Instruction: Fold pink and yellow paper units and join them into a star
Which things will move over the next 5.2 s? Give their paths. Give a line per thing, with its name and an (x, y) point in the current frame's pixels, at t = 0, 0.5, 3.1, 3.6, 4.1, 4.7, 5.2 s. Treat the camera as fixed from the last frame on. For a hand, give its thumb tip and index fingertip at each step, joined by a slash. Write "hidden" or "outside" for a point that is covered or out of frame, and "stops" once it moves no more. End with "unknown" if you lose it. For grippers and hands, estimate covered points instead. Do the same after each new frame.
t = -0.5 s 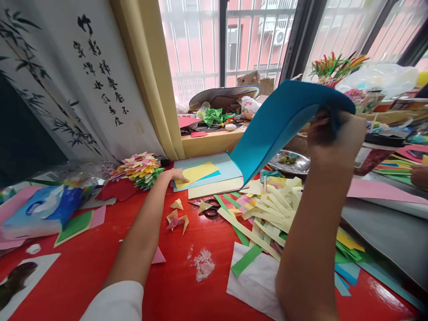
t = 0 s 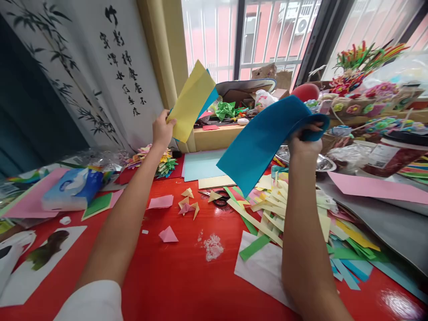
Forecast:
large teal paper sheet: (256, 142) (227, 162) (214, 168) (214, 168) (213, 164) stops
yellow and blue paper rectangles: (193, 101) (196, 123) (214, 166) (214, 166) (214, 166) (211, 164) (209, 161)
left hand: (175, 121)/(175, 115) (180, 137)/(182, 135) (189, 182)/(190, 170) (189, 181)/(189, 171) (186, 177)/(187, 174) stops

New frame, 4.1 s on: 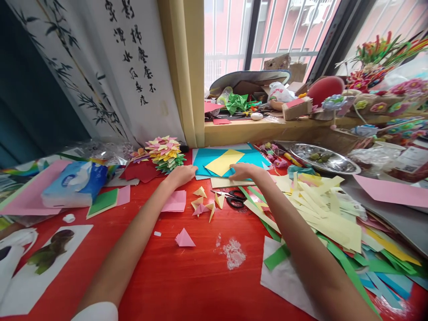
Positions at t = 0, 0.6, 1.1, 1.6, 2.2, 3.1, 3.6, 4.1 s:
pink origami paper square: (175, 202) (175, 202) (175, 202) (175, 202) (175, 202) (175, 202) (175, 202) (169, 211)
left hand: (197, 174)/(198, 171) (192, 173)/(198, 168) (195, 171)/(199, 169) (202, 179)/(203, 165) (203, 175)/(205, 168) (185, 179)/(189, 180) (176, 200)/(176, 201) (170, 201)/(174, 197)
right hand: (231, 179)/(231, 169) (237, 172)/(230, 171) (244, 165)/(233, 165) (244, 165)/(234, 163) (240, 167)/(232, 165) (227, 163)/(224, 163) (198, 184)/(192, 188) unknown

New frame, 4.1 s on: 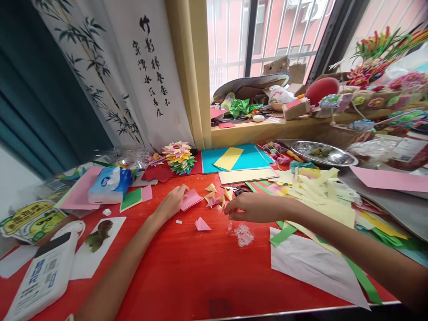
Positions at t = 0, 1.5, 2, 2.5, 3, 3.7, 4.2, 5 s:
pink origami paper square: (191, 200) (194, 203) (194, 202) (190, 196) (206, 202) (206, 205) (213, 207) (216, 206)
left hand: (187, 196)/(190, 192) (199, 208)/(198, 202) (199, 204)/(198, 201) (186, 194)/(192, 194) (197, 195)/(205, 192) (199, 192)/(198, 193) (203, 208)/(211, 203) (206, 209)/(211, 205)

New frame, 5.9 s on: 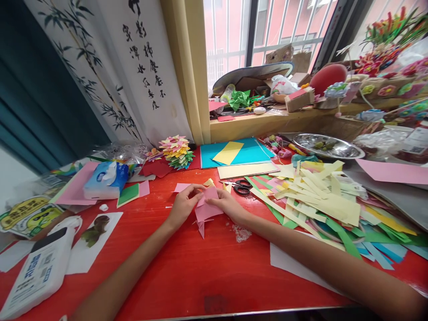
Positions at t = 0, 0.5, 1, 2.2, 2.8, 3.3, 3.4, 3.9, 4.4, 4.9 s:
pink origami paper square: (208, 204) (211, 199) (209, 201) (203, 207) (202, 208) (203, 210) (203, 210) (203, 214) stops
left hand: (203, 194)/(206, 191) (205, 194)/(204, 188) (202, 192)/(202, 194) (201, 193)/(202, 197) (203, 195)/(203, 199) (204, 195)/(204, 199) stops
right hand: (206, 200)/(204, 199) (210, 195)/(209, 199) (207, 198)/(206, 199) (207, 197)/(200, 195) (206, 200)/(202, 202) (206, 201)/(207, 206) (206, 202)/(208, 208) (204, 204)/(210, 210) (205, 201)/(209, 207) (204, 205)/(214, 210)

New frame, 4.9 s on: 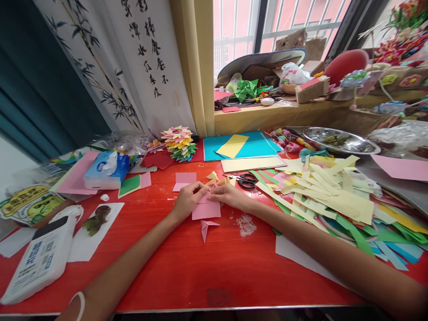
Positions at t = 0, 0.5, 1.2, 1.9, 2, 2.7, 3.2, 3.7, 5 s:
pink origami paper square: (207, 206) (207, 192) (213, 188) (211, 192) (211, 194) stops
left hand: (208, 188)/(207, 195) (197, 180)/(197, 184) (206, 185)/(205, 186) (207, 184)/(206, 193) (207, 184)/(206, 193) (208, 187)/(208, 196) stops
right hand: (208, 198)/(218, 203) (215, 183)/(212, 187) (216, 184)/(209, 184) (216, 190)/(203, 180) (214, 189)/(203, 182) (213, 186)/(207, 187) (212, 189)/(208, 194) (213, 187)/(205, 184) (212, 188)/(205, 191)

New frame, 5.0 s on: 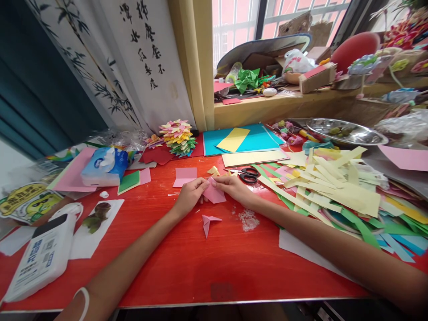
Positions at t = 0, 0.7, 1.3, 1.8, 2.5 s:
pink origami paper square: (214, 191) (213, 197) (208, 194) (212, 174) (212, 183)
left hand: (209, 182)/(210, 191) (212, 185)/(211, 188) (205, 180)/(206, 184) (202, 177)/(200, 180) (210, 183)/(204, 187)

